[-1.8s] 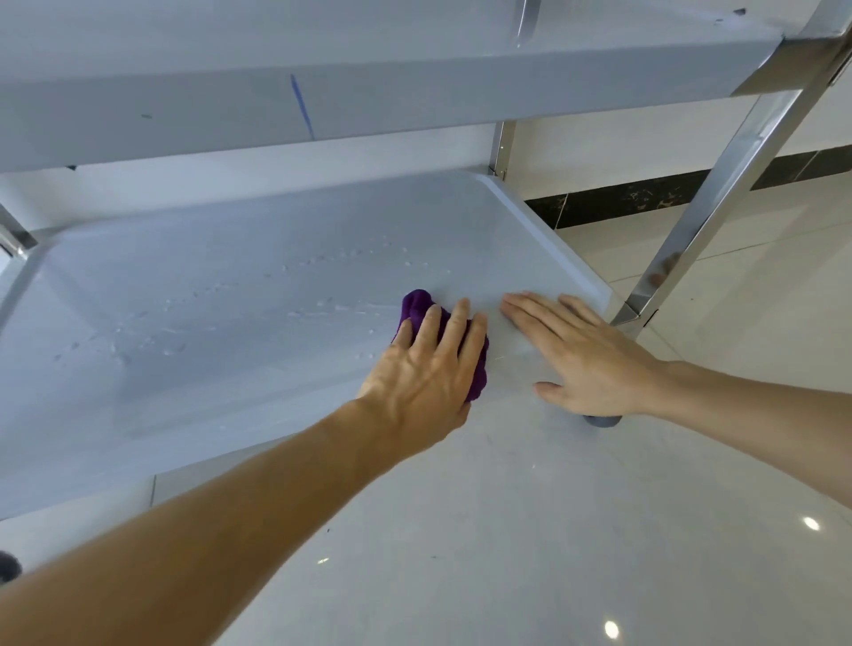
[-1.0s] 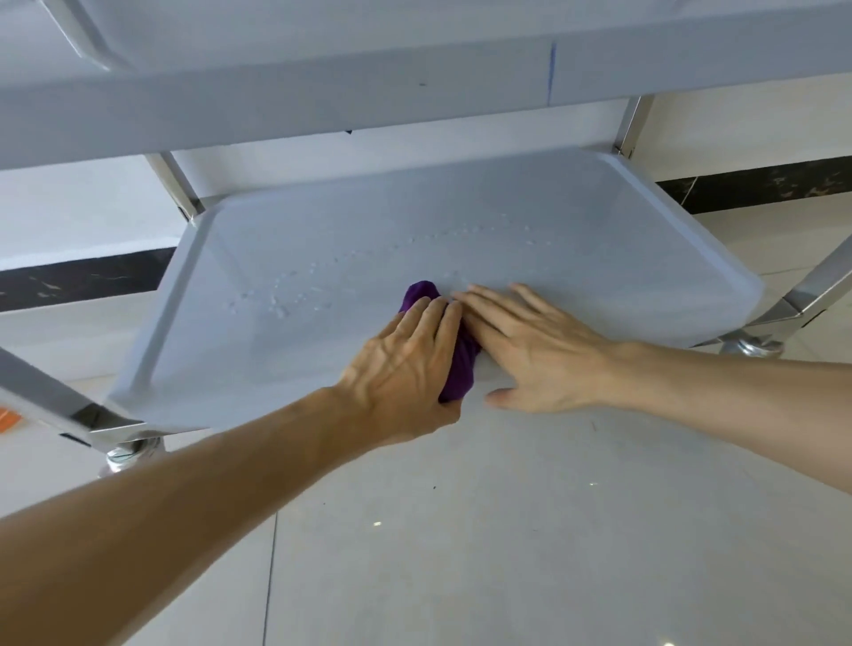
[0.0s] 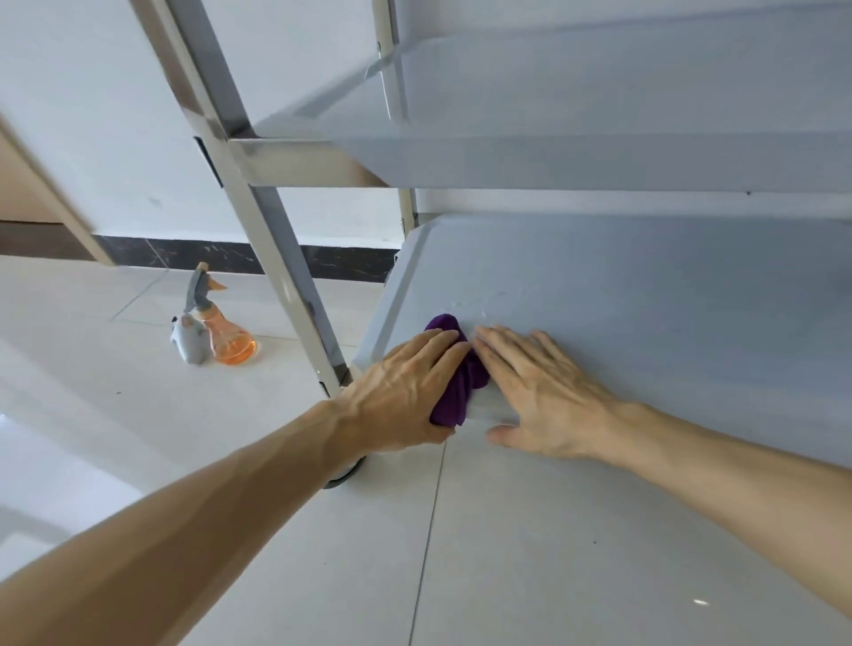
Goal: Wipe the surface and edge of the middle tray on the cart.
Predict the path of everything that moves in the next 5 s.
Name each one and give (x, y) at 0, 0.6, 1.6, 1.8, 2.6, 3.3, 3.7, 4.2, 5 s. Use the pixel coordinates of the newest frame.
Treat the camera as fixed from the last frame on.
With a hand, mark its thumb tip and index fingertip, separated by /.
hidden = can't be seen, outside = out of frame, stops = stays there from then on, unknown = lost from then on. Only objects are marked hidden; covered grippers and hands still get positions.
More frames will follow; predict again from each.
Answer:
purple cloth: (457, 369) (223, 331) (285, 286) (322, 379) (436, 329) (565, 334) (419, 289) (491, 299) (534, 308)
left hand: (450, 424)/(458, 343) (271, 328)/(212, 271) (326, 272)/(274, 261) (354, 372)/(320, 350) (470, 328)/(430, 270) (563, 363)/(581, 319) (419, 292)/(413, 268) (492, 322)/(500, 297) (453, 308)/(450, 282)
right hand: (480, 427)/(474, 330) (498, 450)/(487, 362) (505, 437)/(482, 359) (499, 431)/(476, 352) (575, 383)/(581, 348) (609, 358)/(606, 329) (616, 360)/(607, 328) (622, 356)/(606, 331) (598, 318)/(605, 290)

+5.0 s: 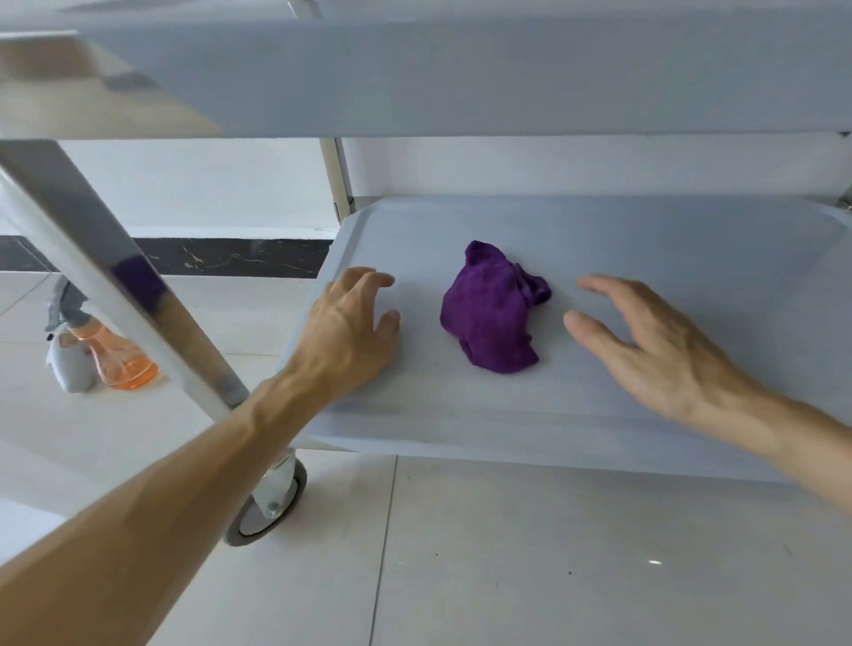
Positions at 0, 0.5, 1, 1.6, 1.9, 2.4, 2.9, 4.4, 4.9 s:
purple cloth: (491, 306) (418, 254) (463, 209) (469, 225) (605, 218) (457, 244) (582, 241) (686, 298) outside
left hand: (393, 310)/(389, 277) (370, 325)/(362, 305) (368, 321)/(364, 298) (366, 316)/(367, 300) (414, 321)/(429, 277) (484, 334)/(489, 298) (484, 332)/(483, 295) (557, 334)/(561, 316) (673, 345)/(659, 310)
right hand: (569, 316)/(573, 280) (408, 249)/(415, 221) (457, 209)/(466, 189) (466, 233)/(463, 210) (601, 224)/(609, 205) (452, 251)/(449, 235) (582, 250)/(583, 232) (694, 320)/(680, 288) outside/(841, 311)

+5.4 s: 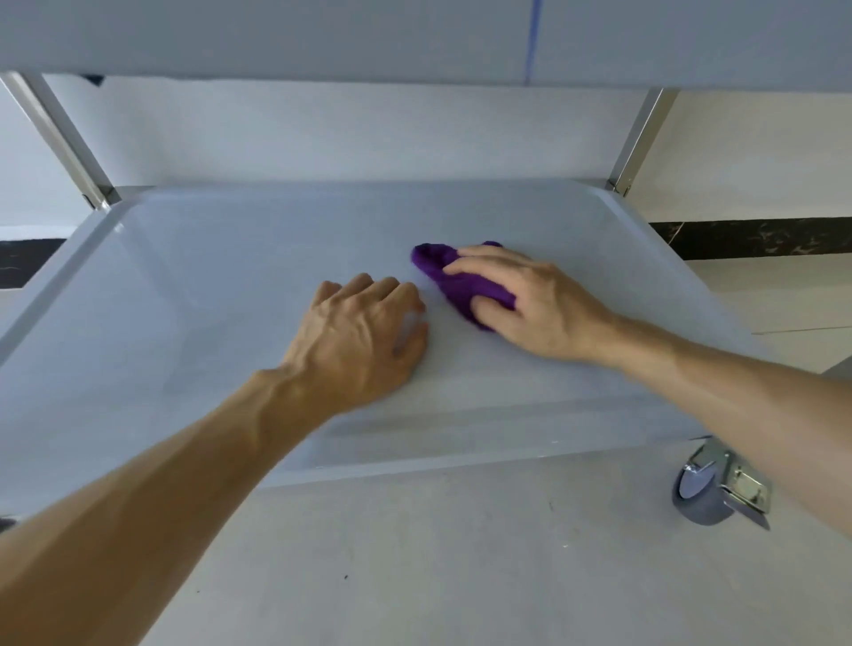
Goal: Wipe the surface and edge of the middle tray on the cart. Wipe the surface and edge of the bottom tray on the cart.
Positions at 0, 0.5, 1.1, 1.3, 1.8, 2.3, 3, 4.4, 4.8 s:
purple cloth: (466, 281) (398, 218) (546, 197) (489, 220) (617, 249) (533, 195) (597, 209) outside outside
left hand: (418, 321)/(409, 312) (392, 316)/(403, 304) (385, 315)/(407, 302) (388, 312)/(408, 299) (487, 292)/(492, 259) (497, 314)/(496, 281) (496, 312)/(496, 276) (661, 347)/(682, 310) unknown
right hand: (481, 304)/(458, 271) (398, 219)/(391, 204) (537, 202)/(540, 190) (482, 235)/(478, 211) (622, 260)/(608, 233) (525, 205)/(524, 191) (595, 217)/(592, 202) outside outside

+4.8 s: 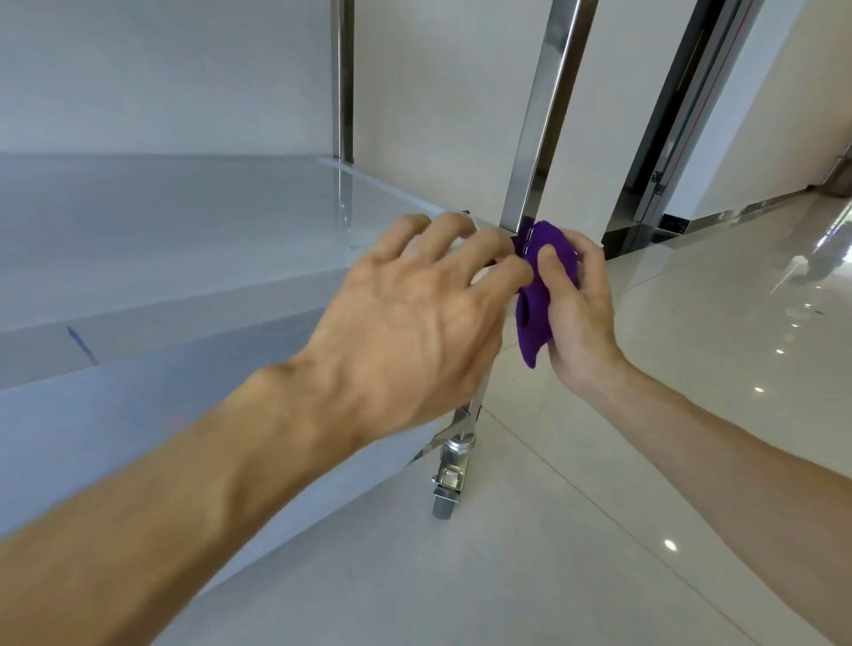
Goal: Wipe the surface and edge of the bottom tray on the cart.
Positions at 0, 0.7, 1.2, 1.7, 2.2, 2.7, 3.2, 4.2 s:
purple cloth: (542, 286) (494, 355) (502, 409) outside hidden hidden hidden hidden
three-tier steel cart: (160, 240) (160, 240) (86, 279) outside hidden hidden hidden hidden
left hand: (487, 300)/(503, 272) (401, 267)/(406, 252) (394, 311)/(378, 274) outside/(411, 543) unknown
right hand: (544, 247)/(552, 231) (461, 349)/(480, 321) (469, 405)/(476, 375) outside/(571, 610) unknown

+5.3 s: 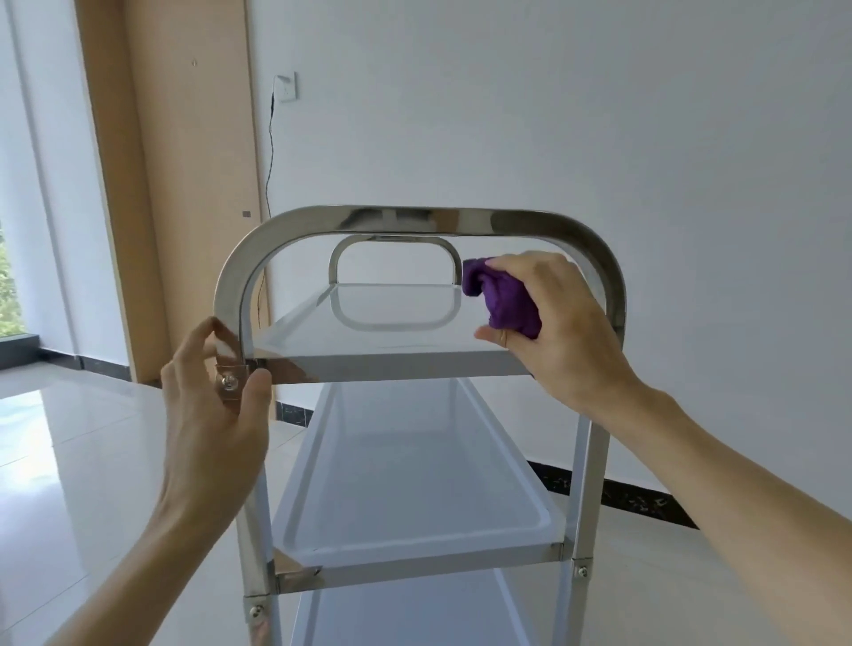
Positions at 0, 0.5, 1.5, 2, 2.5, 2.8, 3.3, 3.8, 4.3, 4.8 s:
purple cloth: (506, 297) (438, 217) (618, 350) (581, 500) (578, 493) (574, 524) (572, 557) outside (559, 643) outside
left hand: (263, 364)/(226, 321) (379, 222)/(391, 191) (466, 349)/(493, 298) (488, 417)/(503, 341) (473, 413)/(494, 343) (476, 412)/(496, 343) (498, 497)/(516, 435) (474, 607)/(493, 533) (473, 598)/(492, 533) (442, 581)/(469, 524)
right hand: (478, 330)/(495, 264) (425, 263)/(423, 187) (585, 328)/(622, 305) (551, 488)/(589, 446) (552, 490)/(594, 451) (547, 501)/(585, 474) (537, 546)/(580, 513) outside (532, 633)/(566, 598) outside

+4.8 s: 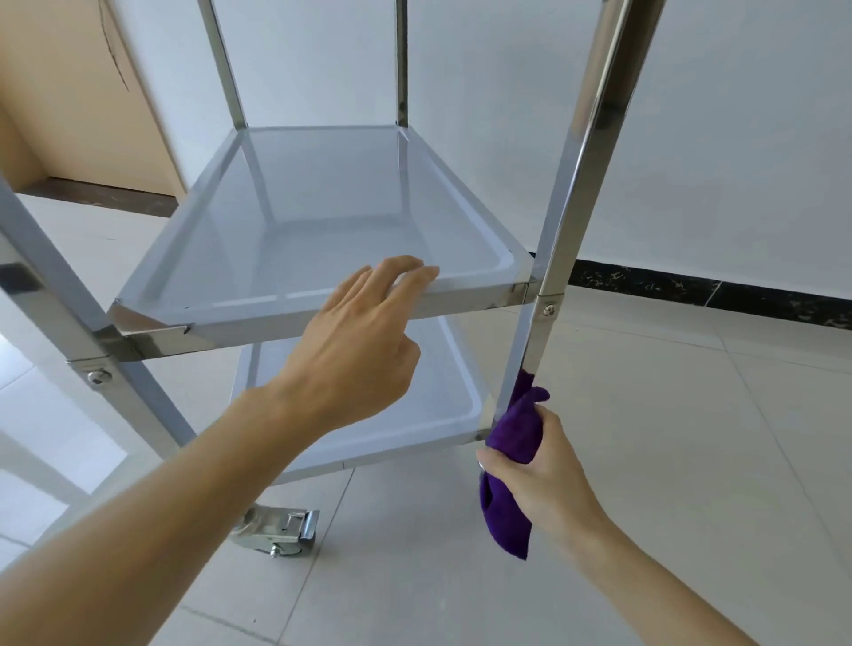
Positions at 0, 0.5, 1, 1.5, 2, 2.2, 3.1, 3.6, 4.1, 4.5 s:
purple cloth: (513, 459) (443, 273) (269, 300) (307, 295) (319, 309) (295, 316) outside (134, 372) (213, 470) (145, 386)
left hand: (393, 331)/(426, 264) (221, 336)/(250, 281) (178, 364)/(229, 308) (230, 360)/(255, 281) (372, 331)/(346, 257) (337, 354)/(319, 269) outside (179, 369)/(81, 330) (239, 458)/(184, 432) (177, 371)/(98, 337)
right hand: (481, 451)/(505, 414) (465, 314)/(435, 225) (320, 340)/(266, 260) (329, 354)/(311, 241) (411, 299)/(387, 274) (415, 302)/(396, 277) (263, 334)/(213, 272) (270, 327)/(218, 269) (269, 320)/(217, 266) (267, 320)/(216, 266)

